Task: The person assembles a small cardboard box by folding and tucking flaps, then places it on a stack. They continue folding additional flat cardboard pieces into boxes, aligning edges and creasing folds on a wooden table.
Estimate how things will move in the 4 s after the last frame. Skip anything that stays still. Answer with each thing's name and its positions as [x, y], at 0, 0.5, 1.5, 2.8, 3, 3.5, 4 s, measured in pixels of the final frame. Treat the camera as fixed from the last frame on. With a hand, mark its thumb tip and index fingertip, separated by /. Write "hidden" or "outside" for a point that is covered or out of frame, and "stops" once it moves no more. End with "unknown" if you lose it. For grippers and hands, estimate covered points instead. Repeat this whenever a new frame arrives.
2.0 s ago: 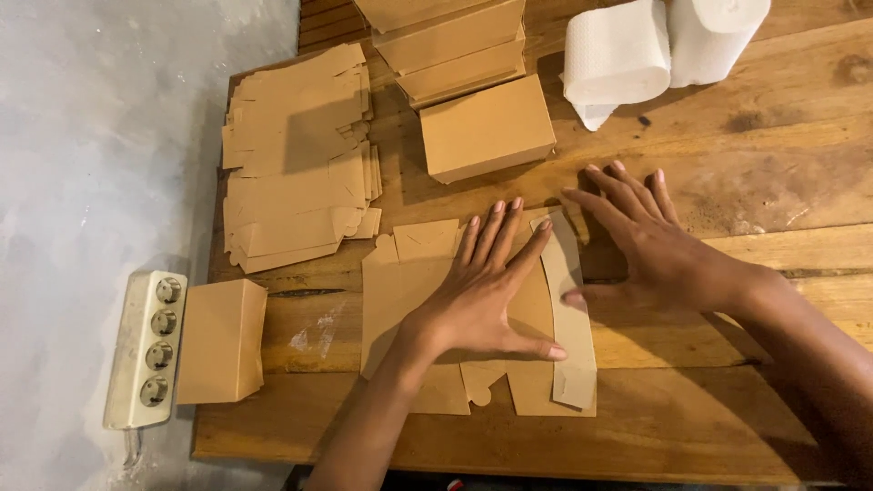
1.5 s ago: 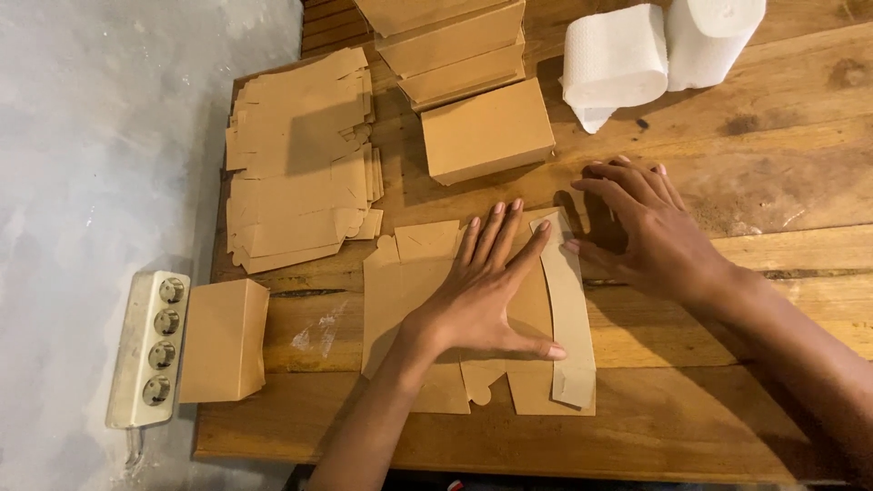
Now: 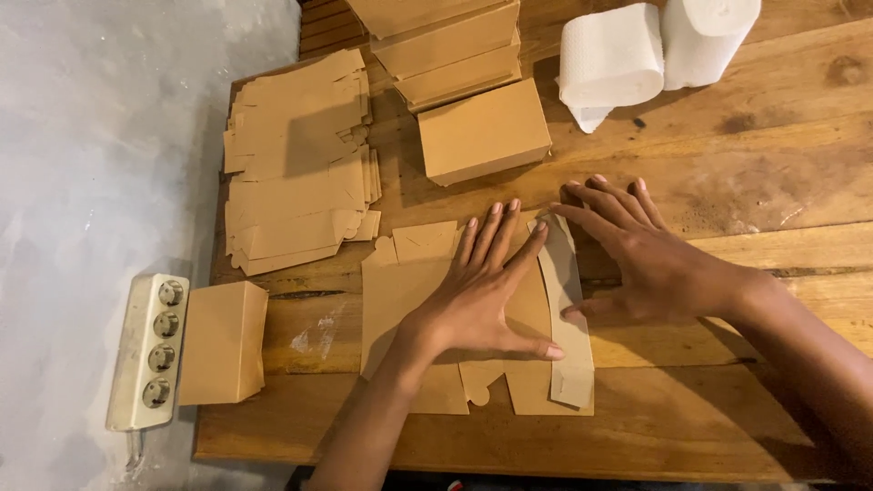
flat die-cut cardboard box blank: [477, 314] [477, 316] [480, 319] [540, 348] [539, 314] [538, 317] [526, 308]
left hand: [557, 359]/[547, 221] [557, 360]/[536, 217] [553, 364]/[525, 208] [453, 279]/[443, 226] [469, 224]/[451, 179] [630, 419]/[623, 274] [603, 411]/[617, 277]
right hand: [566, 319]/[548, 203] [566, 247]/[571, 188] [578, 369]/[515, 266] [689, 379]/[688, 367] [680, 383]/[676, 375] [642, 431]/[637, 406] [612, 446]/[610, 328]

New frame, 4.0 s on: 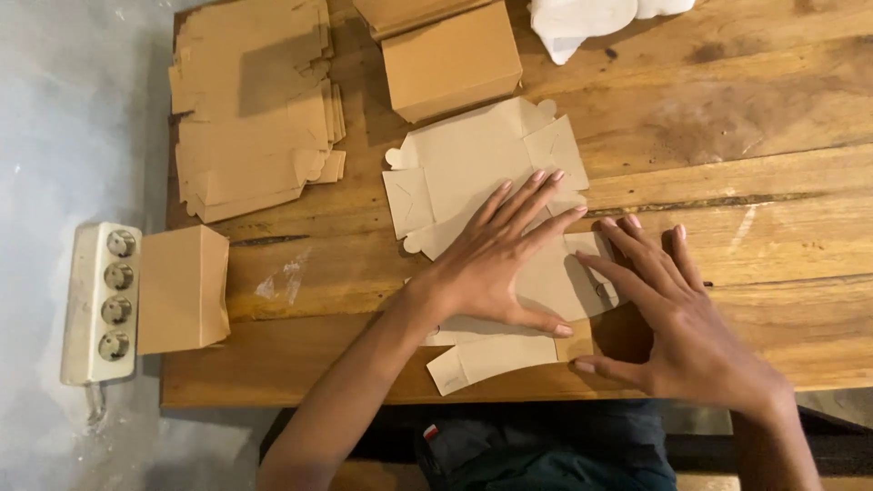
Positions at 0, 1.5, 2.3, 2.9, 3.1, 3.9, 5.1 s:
flat die-cut cardboard box blank: [494, 240] [506, 234] [487, 227] [488, 229] [486, 228] [486, 232] [482, 224]
left hand: [567, 337]/[583, 206] [553, 351]/[592, 211] [554, 332]/[565, 191] [555, 330]/[568, 193] [553, 331]/[566, 191] [451, 398]/[419, 350] [455, 360]/[448, 293]
right hand: [574, 366]/[574, 252] [564, 359]/[569, 277] [565, 348]/[551, 262] [570, 320]/[558, 262] [570, 310]/[559, 263] [556, 344]/[489, 321] [529, 351]/[465, 351]

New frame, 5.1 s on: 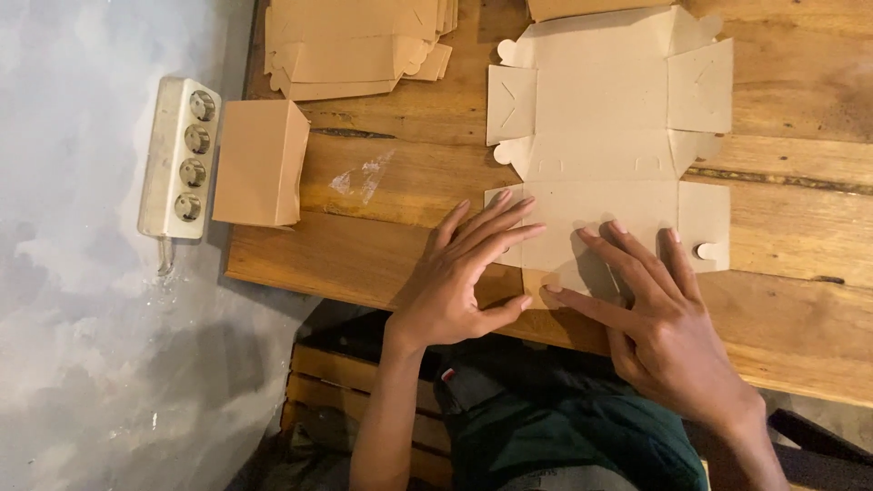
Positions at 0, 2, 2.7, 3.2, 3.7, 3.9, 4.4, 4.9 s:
left hand: [533, 298]/[544, 228] [528, 283]/[534, 219] [534, 303]/[537, 211] [538, 293]/[539, 208] [536, 307]/[540, 218] [538, 310]/[544, 235] [534, 278]/[541, 235] [537, 307]/[549, 274]
right hand: [614, 307]/[548, 291] [153, 444]/[200, 429] [454, 122]/[477, 136] unknown

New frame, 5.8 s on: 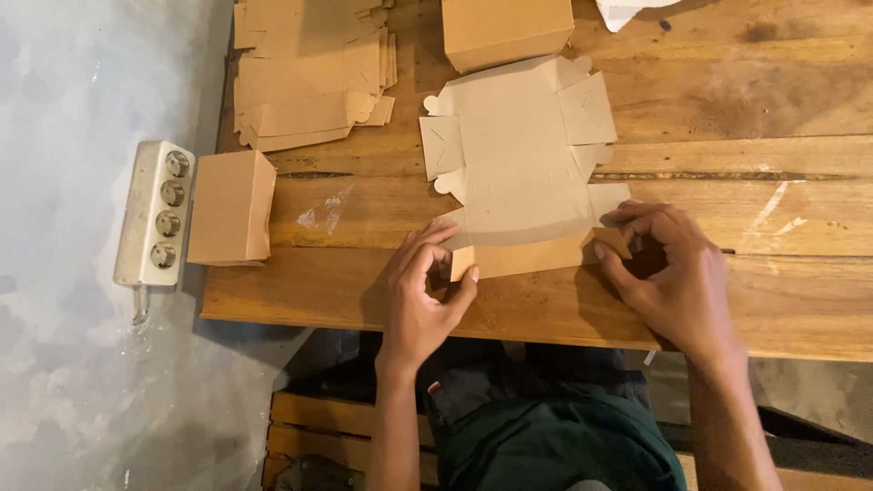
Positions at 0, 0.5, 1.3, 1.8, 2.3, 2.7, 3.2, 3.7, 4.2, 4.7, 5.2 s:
left hand: [475, 268]/[454, 271] [535, 298]/[490, 254] [610, 344]/[577, 267] [589, 354]/[578, 268] [585, 353]/[580, 269] [585, 354]/[579, 270] [585, 354]/[579, 270] [583, 352]/[579, 270] [586, 355]/[579, 269] [584, 351]/[580, 270] [591, 364]/[563, 288]
right hand: [604, 250]/[626, 252] [580, 263]/[598, 249] [589, 276]/[579, 205] [587, 247]/[588, 193] [594, 280]/[583, 199] [586, 258]/[588, 195] [588, 264]/[581, 199] [589, 266]/[582, 199] [585, 258]/[578, 206] [588, 271]/[580, 208] [585, 276]/[557, 230]

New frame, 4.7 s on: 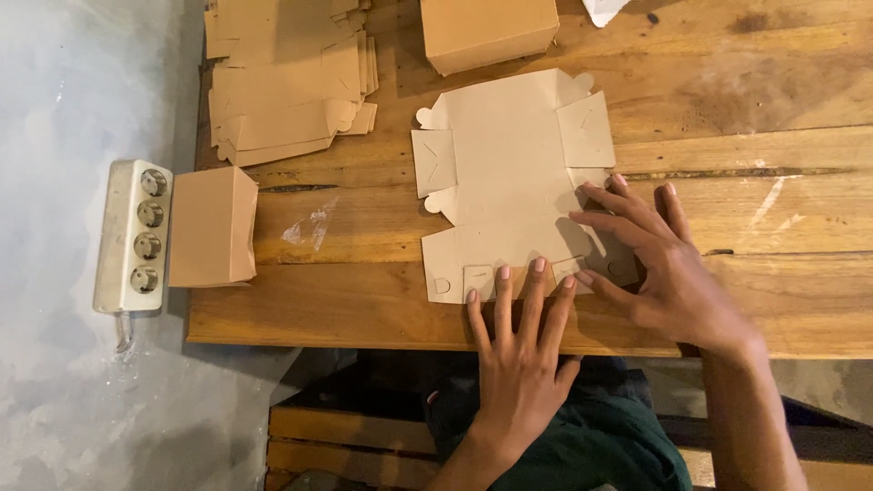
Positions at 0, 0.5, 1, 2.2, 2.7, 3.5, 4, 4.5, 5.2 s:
left hand: [581, 358]/[573, 279] [588, 375]/[556, 300] [457, 304]/[462, 266] [465, 296]/[473, 247] [464, 271]/[466, 236] [467, 292]/[472, 238] [463, 271]/[464, 252] [466, 298]/[472, 252] [463, 275]/[466, 251]
right hand: [581, 281]/[570, 216] [579, 284]/[547, 240] [531, 305]/[477, 276] [529, 297]/[478, 278] stops

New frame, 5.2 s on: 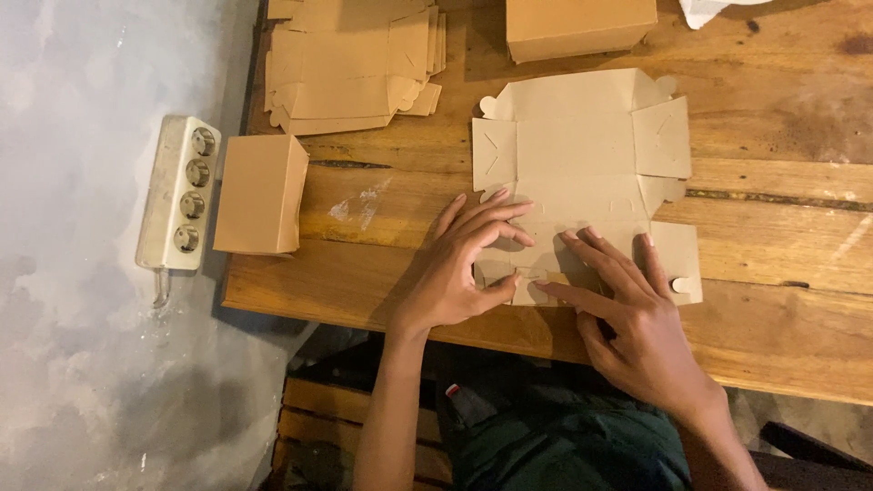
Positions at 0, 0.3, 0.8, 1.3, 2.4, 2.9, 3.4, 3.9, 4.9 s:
flat die-cut cardboard box blank: [580, 195] [581, 195] [581, 194] [582, 196] [595, 214] [608, 216] [590, 213] stops
left hand: [521, 277]/[528, 252] [524, 297]/[533, 256] [523, 266]/[527, 248] [525, 298]/[536, 251] [527, 358]/[530, 366] [623, 374]/[601, 313] [674, 328]/[651, 247] [671, 329]/[644, 247] [650, 315]/[648, 286]
right hand: [587, 308]/[538, 283] [586, 308]/[539, 284] [589, 308]/[540, 285] [601, 299]/[569, 269] [694, 334]/[674, 312] [710, 306]/[725, 268] [686, 292]/[715, 283] [705, 286]/[712, 279] [686, 289]/[703, 178]

